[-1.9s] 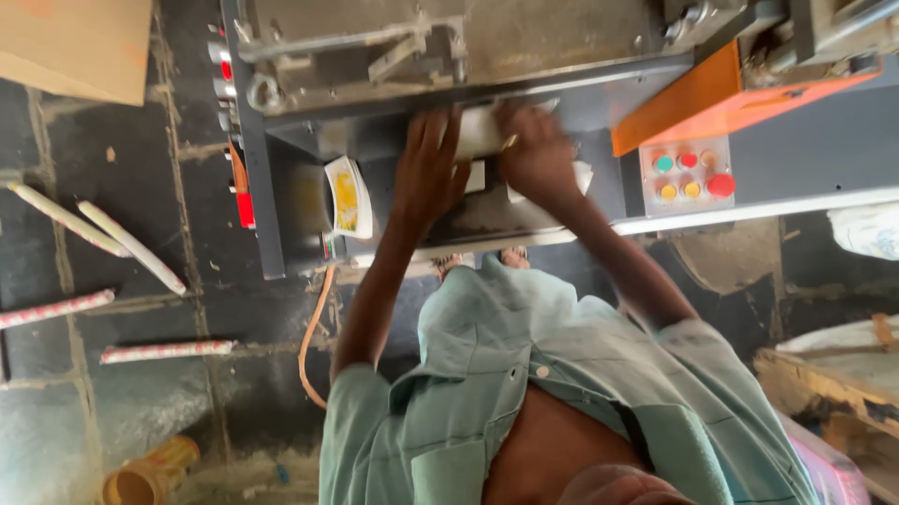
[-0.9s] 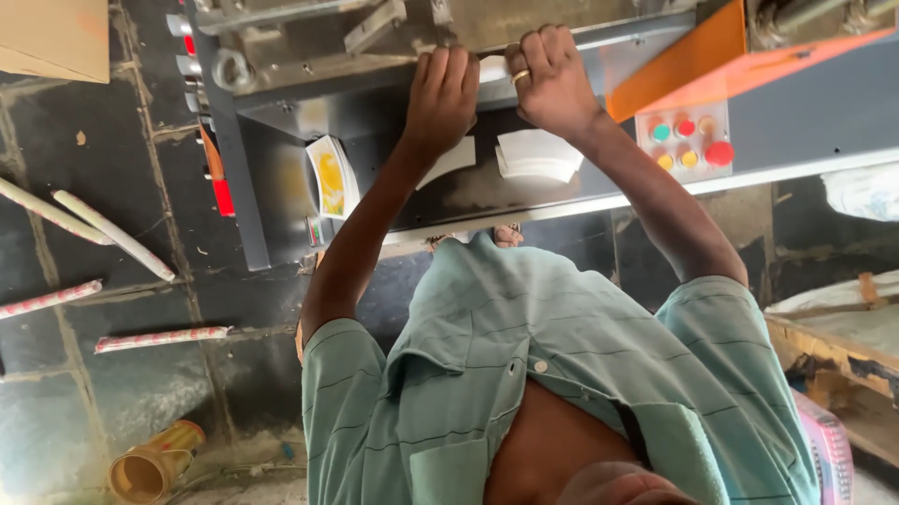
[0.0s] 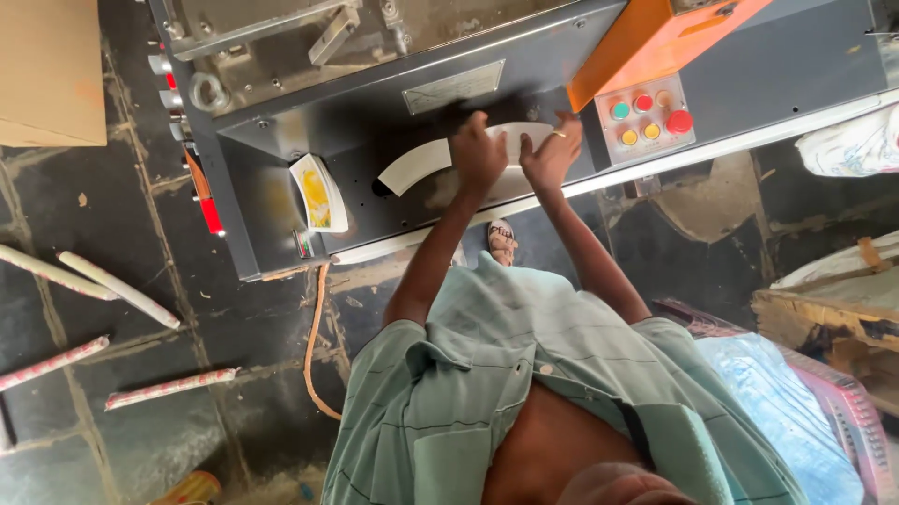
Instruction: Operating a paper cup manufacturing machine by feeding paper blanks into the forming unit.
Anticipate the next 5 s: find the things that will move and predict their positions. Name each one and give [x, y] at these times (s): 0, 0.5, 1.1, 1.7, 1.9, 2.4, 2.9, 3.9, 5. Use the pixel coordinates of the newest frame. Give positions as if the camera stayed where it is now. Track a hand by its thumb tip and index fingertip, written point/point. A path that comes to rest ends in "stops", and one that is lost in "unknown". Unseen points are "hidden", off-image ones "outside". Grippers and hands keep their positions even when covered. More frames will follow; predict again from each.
stack of white curved paper blanks: [515, 139] [532, 193] [518, 182] [509, 186] [512, 184] [512, 190] [510, 189] [501, 196] [508, 189]
left hand: [505, 133]/[484, 113] [526, 178]/[508, 164] [492, 209]/[497, 160] [481, 215]/[477, 168] [478, 209]/[478, 167] [497, 212]/[496, 173] [496, 209]/[493, 170] [498, 211]/[492, 170] [509, 210]/[492, 176]
right hand: [529, 134]/[561, 109] [545, 196]/[556, 185] [533, 206]/[546, 162] [526, 203]/[547, 158] [535, 202]/[549, 156] [520, 212]/[531, 166] [520, 213]/[540, 167] [499, 218]/[506, 170] [521, 197]/[536, 160]

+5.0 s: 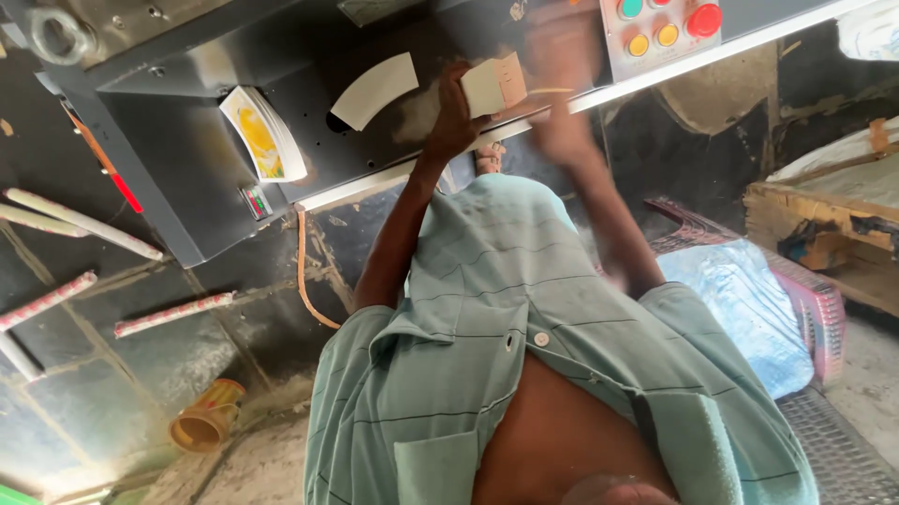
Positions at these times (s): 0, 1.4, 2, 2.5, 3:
stack of white curved paper blanks: [492, 86] [483, 101] [459, 113] [506, 109] [508, 100]
left hand: [495, 112]/[471, 69] [464, 102]/[455, 62] [519, 143]/[512, 77] [497, 140]/[490, 91] [490, 135]/[486, 92]
right hand: [507, 100]/[525, 47] [483, 127]/[501, 82] [503, 139]/[508, 104] [510, 133]/[515, 75] [516, 132]/[526, 79]

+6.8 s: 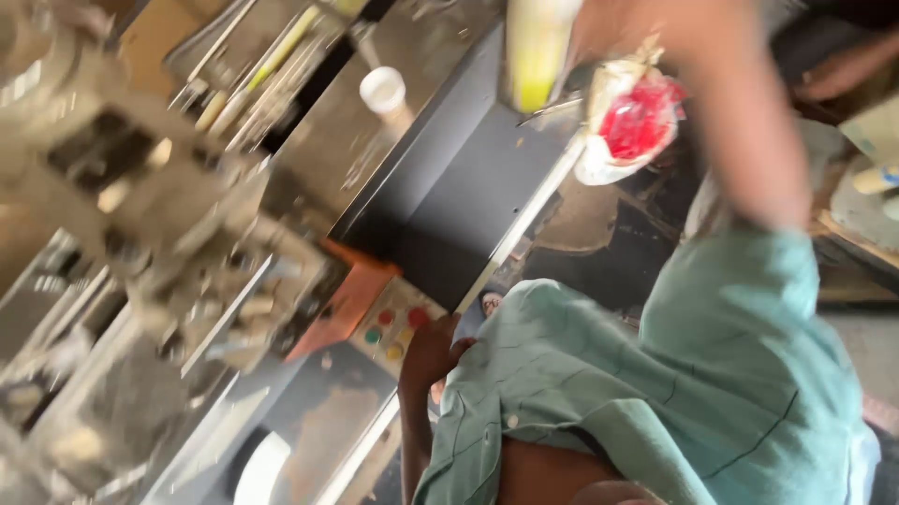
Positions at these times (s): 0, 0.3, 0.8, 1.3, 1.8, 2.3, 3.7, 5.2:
small bunch of white curved paper blanks: hidden hidden hidden hidden [308, 434] [358, 425] [329, 378] [348, 369]
long stack of yellow-green paper cups: [538, 49] [463, 141] [426, 162] stops
left hand: [474, 341]/[458, 316] [466, 350]/[447, 325] [425, 389]/[425, 383] [322, 459]/[304, 442] [319, 455]/[294, 452] [364, 435]/[343, 423] [334, 389]/[319, 381] [369, 442]/[341, 430]
right hand: [581, 62]/outside [443, 217]/[439, 169] [446, 213]/[441, 218] [488, 224]/[485, 223] [467, 285]/[465, 285] [371, 428]/[350, 422] [321, 390]/[314, 371] [377, 422]/[355, 418]

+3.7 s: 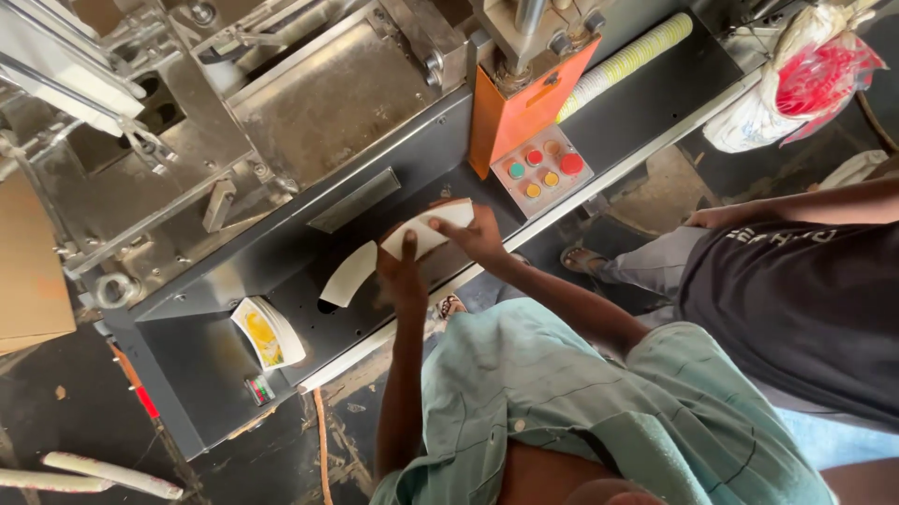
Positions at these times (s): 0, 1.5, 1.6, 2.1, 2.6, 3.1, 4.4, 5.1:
thin stack of white curved paper blanks: [348, 274] [348, 274] [348, 274] [348, 274] [348, 274] [361, 260] [364, 270] [364, 270]
small bunch of white curved paper blanks: [426, 227] [432, 235] [432, 235] [432, 235] [433, 233] [420, 228] [442, 239] [426, 231]
left hand: [424, 239]/[408, 228] [416, 311]/[397, 287] [418, 311]/[398, 289] [410, 320]/[408, 306] [424, 239]/[415, 224] [363, 287]/[343, 270] [415, 326]/[406, 301] [409, 236]/[402, 227]
right hand: [430, 227]/[428, 208] [434, 296]/[415, 282] [433, 296]/[420, 281] [436, 300]/[427, 287] [436, 236]/[437, 209] [433, 232]/[430, 211] [433, 305]/[429, 291] [433, 224]/[432, 212]

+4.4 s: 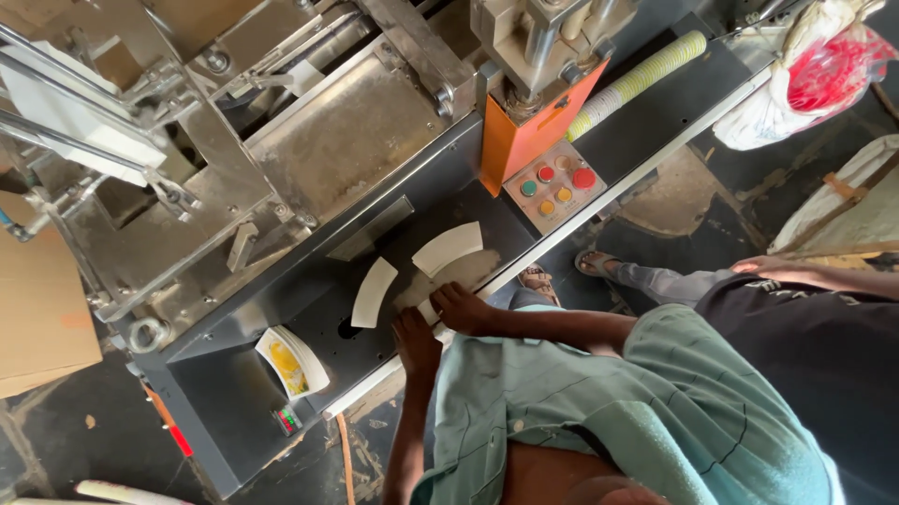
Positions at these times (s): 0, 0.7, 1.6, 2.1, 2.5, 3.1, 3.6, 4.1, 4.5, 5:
thin stack of white curved paper blanks: [372, 292] [372, 292] [406, 289] [426, 281] [433, 266] [438, 215] [437, 225] [465, 246] [433, 236] [425, 243]
small bunch of white curved paper blanks: [448, 247] [431, 239] [438, 224] [438, 224] [438, 224] hidden hidden hidden hidden hidden
left hand: [424, 334]/[414, 310] [413, 246]/[407, 237] [402, 302]/[391, 286] [427, 302]/[413, 280] [417, 296]/[417, 284] [428, 217]/[404, 211] [435, 246]/[418, 218] [449, 257]/[451, 229] [423, 262]/[413, 234] [411, 272]/[390, 247]
right hand: [441, 312]/[437, 299] [436, 234]/[435, 221] [430, 297]/[416, 284] [446, 289]/[442, 279] [442, 274]/[439, 243] [450, 217]/[452, 182] [462, 229]/[438, 200] [482, 254]/[478, 237] [463, 242]/[458, 218] [452, 237]/[443, 209]

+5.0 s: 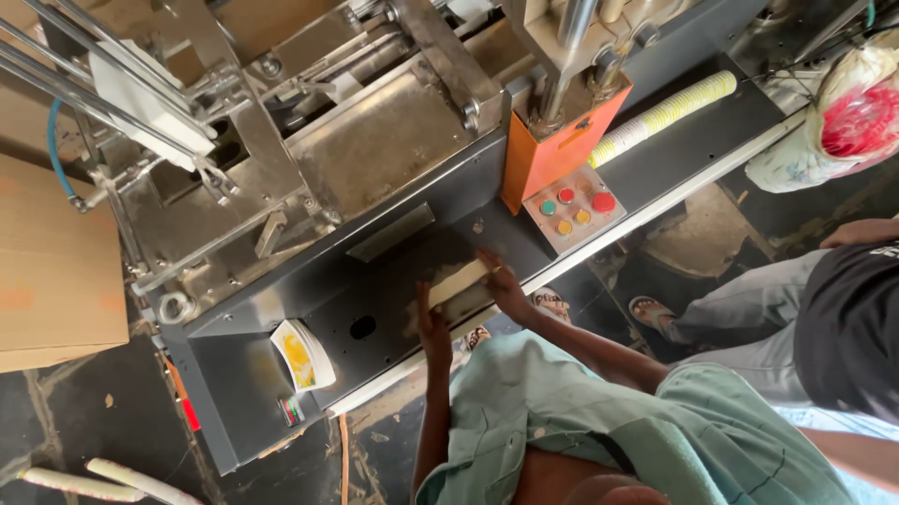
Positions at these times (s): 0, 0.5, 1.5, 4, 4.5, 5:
left hand: [439, 307]/[421, 280] [442, 319]/[426, 289] [454, 308]/[446, 291] [314, 302]/[318, 289] [546, 337]/[531, 329] [554, 336]/[540, 337]
right hand: [482, 277]/[476, 249] [492, 281]/[487, 255] [489, 290]/[483, 262] [727, 187]/[720, 182] unknown

